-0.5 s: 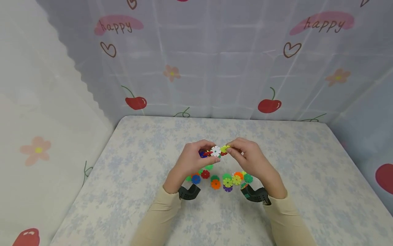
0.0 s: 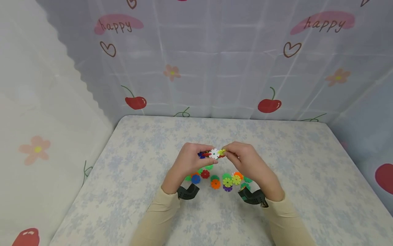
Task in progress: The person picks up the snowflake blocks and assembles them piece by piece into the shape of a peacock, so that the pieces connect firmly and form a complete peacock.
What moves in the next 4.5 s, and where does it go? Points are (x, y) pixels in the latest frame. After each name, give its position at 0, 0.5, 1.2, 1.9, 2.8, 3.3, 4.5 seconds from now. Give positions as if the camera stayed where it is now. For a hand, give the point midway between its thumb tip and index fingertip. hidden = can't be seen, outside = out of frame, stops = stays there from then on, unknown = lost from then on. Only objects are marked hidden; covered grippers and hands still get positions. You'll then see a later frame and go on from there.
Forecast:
multicolored snowflake block assembly: (211, 154) (213, 159) (212, 157) (218, 157) (216, 134) (221, 137) (217, 141)
yellow snowflake block: (222, 152) (220, 157) (216, 153) (219, 149) (199, 139) (207, 146) (209, 154)
left hand: (218, 156) (216, 166) (217, 162) (223, 154) (210, 141) (213, 143) unknown
right hand: (224, 155) (223, 160) (220, 157) (224, 147) (222, 143) (222, 146) (221, 149)

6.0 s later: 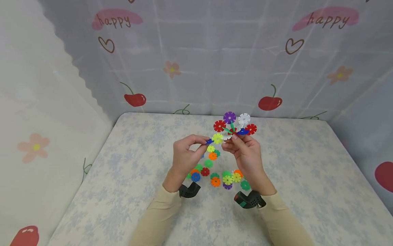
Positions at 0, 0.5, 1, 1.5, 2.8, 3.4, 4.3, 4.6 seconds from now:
multicolored snowflake block assembly: (233, 128) (232, 129) (233, 128) (233, 127) (228, 131) stops
yellow snowflake block: (217, 138) (216, 140) (218, 136) (220, 135) (216, 143) (217, 146) (215, 140) (216, 141)
dark blue snowflake block: (209, 141) (209, 143) (209, 139) (211, 138) (209, 148) (210, 153) (208, 146) (208, 146)
light blue snowflake block: (195, 177) (195, 177) (195, 177) (198, 179) (205, 141) (208, 146) (206, 141) (206, 141)
left hand: (209, 145) (210, 144) (204, 142) (201, 173) (202, 139) (208, 146) (202, 140) (199, 157)

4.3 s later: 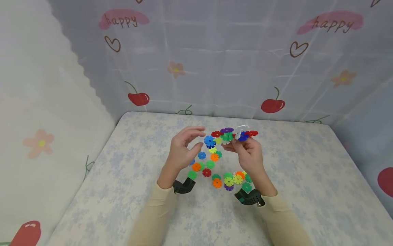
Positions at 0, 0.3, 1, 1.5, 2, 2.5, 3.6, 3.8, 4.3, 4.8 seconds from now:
multicolored snowflake block assembly: (230, 136) (231, 135) (230, 132) (224, 136) (224, 137) (224, 138) (222, 141) (222, 141) (218, 148) (228, 137)
yellow snowflake block: (218, 141) (219, 141) (219, 143) (215, 149) (214, 149) (213, 150) (210, 150) (210, 149) (211, 163) (219, 150)
dark blue snowflake block: (211, 146) (211, 146) (211, 147) (209, 156) (207, 155) (206, 155) (203, 155) (202, 154) (206, 172) (212, 156)
light blue snowflake block: (209, 141) (210, 141) (210, 141) (207, 149) (205, 148) (205, 150) (204, 150) (204, 150) (208, 166) (211, 149)
orange snowflake block: (196, 167) (196, 167) (199, 162) (201, 134) (207, 142) (208, 140) (211, 141) (210, 140) (216, 157) (215, 144)
left hand: (205, 140) (201, 157) (199, 167) (202, 139) (204, 141) (204, 139) (205, 138) (204, 137) (208, 151) (206, 142)
right hand: (232, 141) (234, 141) (231, 140) (227, 145) (227, 147) (227, 148) (224, 153) (223, 152) (225, 158) (232, 150)

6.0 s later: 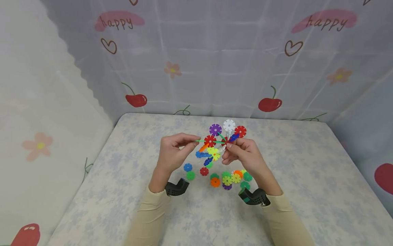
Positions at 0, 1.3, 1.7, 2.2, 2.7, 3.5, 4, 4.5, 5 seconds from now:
multicolored snowflake block assembly: (222, 140) (228, 135) (225, 136) (219, 146) (219, 147) (219, 144) (224, 132) (234, 124) (223, 132)
yellow snowflake block: (215, 154) (220, 146) (218, 148) (217, 161) (219, 162) (217, 157) (213, 139) (223, 131) (213, 141)
dark blue snowflake block: (208, 161) (213, 152) (211, 154) (213, 170) (215, 172) (213, 166) (204, 143) (213, 132) (204, 144)
light blue snowflake block: (204, 155) (210, 146) (209, 148) (208, 165) (210, 166) (209, 160) (204, 139) (216, 125) (205, 139)
orange snowflake block: (203, 148) (210, 140) (207, 142) (205, 159) (207, 161) (207, 155) (206, 134) (220, 121) (207, 132)
light green snowflake block: (201, 141) (208, 133) (205, 135) (200, 152) (202, 155) (203, 151) (207, 127) (221, 114) (208, 125)
light blue snowflake block: (188, 167) (188, 167) (190, 166) (200, 144) (203, 148) (204, 143) (212, 121) (228, 109) (215, 120)
light green snowflake block: (190, 176) (190, 176) (190, 176) (190, 176) (190, 176) (190, 176) (190, 176) (190, 166) (190, 157)
left hand: (200, 142) (188, 166) (190, 165) (197, 144) (200, 147) (202, 145) unknown
right hand: (228, 150) (232, 144) (231, 145) (229, 153) (229, 153) (226, 150) (228, 142) (239, 136) (229, 144)

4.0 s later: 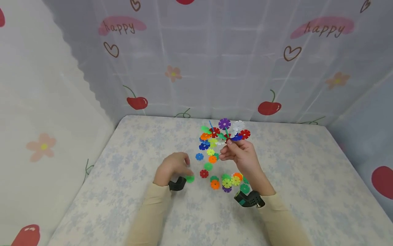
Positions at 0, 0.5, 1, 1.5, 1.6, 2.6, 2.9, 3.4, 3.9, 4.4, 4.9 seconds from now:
multicolored snowflake block assembly: (223, 135) (234, 128) (223, 136) (205, 154) (204, 155) (207, 157) (209, 159) (210, 161) (213, 161) (215, 162) (214, 164)
yellow snowflake block: (212, 142) (223, 134) (212, 144) (202, 166) (201, 168) (207, 172) (211, 174) (214, 176) (217, 175) (223, 175) (221, 177)
dark blue snowflake block: (204, 146) (213, 135) (204, 147) (195, 175) (195, 177) (203, 182) (208, 184) (212, 187) (216, 186) (225, 187) (225, 189)
light blue snowflake block: (204, 141) (216, 128) (204, 142) (192, 170) (192, 172) (197, 176) (202, 179) (205, 182) (208, 182) (217, 183) (218, 185)
orange snowflake block: (205, 137) (219, 124) (207, 135) (191, 164) (190, 166) (195, 170) (199, 173) (202, 177) (205, 177) (212, 178) (211, 181)
light green snowflake block: (206, 130) (221, 117) (208, 128) (188, 158) (186, 160) (192, 164) (193, 168) (196, 173) (198, 172) (205, 173) (204, 176)
light blue snowflake block: (211, 125) (227, 113) (214, 124) (189, 150) (187, 152) (190, 156) (193, 161) (193, 166) (195, 165) (201, 165) (199, 170)
light green snowflake block: (190, 178) (190, 169) (189, 160) (186, 139) (188, 144) (190, 146) (191, 149) (194, 155) (195, 154) (198, 155) (199, 158)
right hand: (227, 145) (238, 139) (228, 147) (217, 161) (216, 162) (222, 163) (224, 164) (226, 164) (228, 162) stops

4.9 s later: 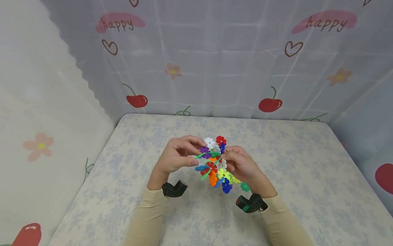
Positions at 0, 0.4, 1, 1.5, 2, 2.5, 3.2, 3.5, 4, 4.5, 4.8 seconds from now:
multicolored snowflake block assembly: (215, 162) (215, 160) (225, 150) (221, 154) (221, 155) (219, 159) (221, 157) (224, 153) (224, 138) (222, 140) (222, 142)
yellow snowflake block: (223, 175) (222, 172) (228, 163) (224, 169) (224, 170) (225, 172) (228, 169) (231, 167) (215, 148) (214, 152) (215, 155)
dark blue snowflake block: (227, 187) (224, 183) (225, 174) (223, 180) (223, 181) (226, 183) (228, 180) (231, 178) (206, 156) (206, 159) (207, 163)
light blue snowflake block: (220, 182) (218, 179) (220, 169) (216, 176) (216, 177) (218, 180) (220, 175) (224, 173) (207, 153) (206, 154) (206, 159)
orange snowflake block: (212, 178) (212, 174) (217, 163) (212, 170) (212, 171) (214, 177) (215, 173) (219, 169) (207, 144) (205, 148) (206, 152)
light green snowflake block: (206, 174) (205, 169) (210, 159) (205, 166) (205, 167) (207, 172) (209, 168) (212, 164) (206, 137) (203, 141) (204, 145)
light blue snowflake block: (201, 168) (202, 163) (209, 150) (204, 158) (203, 159) (202, 165) (206, 162) (209, 159) (211, 131) (207, 134) (208, 138)
light green snowflake block: (200, 155) (200, 151) (208, 143) (203, 151) (203, 151) (202, 154) (204, 155) (208, 151) (216, 125) (210, 127) (211, 131)
red snowflake block: hidden hidden (205, 171) (196, 139) (199, 144) (202, 147) (204, 147) (204, 144) (220, 118) (214, 120) (215, 123)
left hand: (201, 160) (199, 154) (206, 171) (198, 142) (199, 145) (201, 150) (207, 150) (204, 142) (215, 164) stops
right hand: (231, 160) (231, 157) (238, 152) (237, 155) (236, 156) (235, 157) (236, 154) (239, 152) (232, 149) (231, 150) (231, 152)

